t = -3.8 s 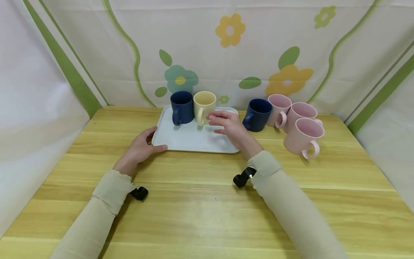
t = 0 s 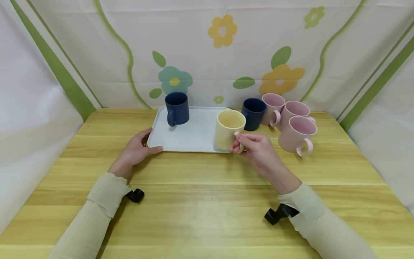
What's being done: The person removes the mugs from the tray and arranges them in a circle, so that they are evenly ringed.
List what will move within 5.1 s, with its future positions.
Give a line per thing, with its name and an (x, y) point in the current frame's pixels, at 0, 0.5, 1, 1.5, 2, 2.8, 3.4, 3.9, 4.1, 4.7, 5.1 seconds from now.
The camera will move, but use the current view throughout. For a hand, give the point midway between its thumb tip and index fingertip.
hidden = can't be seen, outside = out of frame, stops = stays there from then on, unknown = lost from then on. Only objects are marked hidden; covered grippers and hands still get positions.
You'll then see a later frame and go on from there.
pale yellow mug: (230, 129) (252, 133) (261, 133) (262, 133) (261, 132) stops
right hand: (235, 139) (256, 141) (264, 140) (266, 140) (265, 141) (269, 139) (265, 128) (236, 120) (223, 119) (195, 118) (184, 119)

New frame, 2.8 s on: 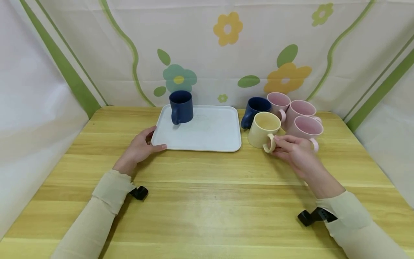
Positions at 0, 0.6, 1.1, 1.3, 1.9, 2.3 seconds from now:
right hand: (274, 138) (270, 127) (241, 119) (228, 118) (199, 117) (189, 117)

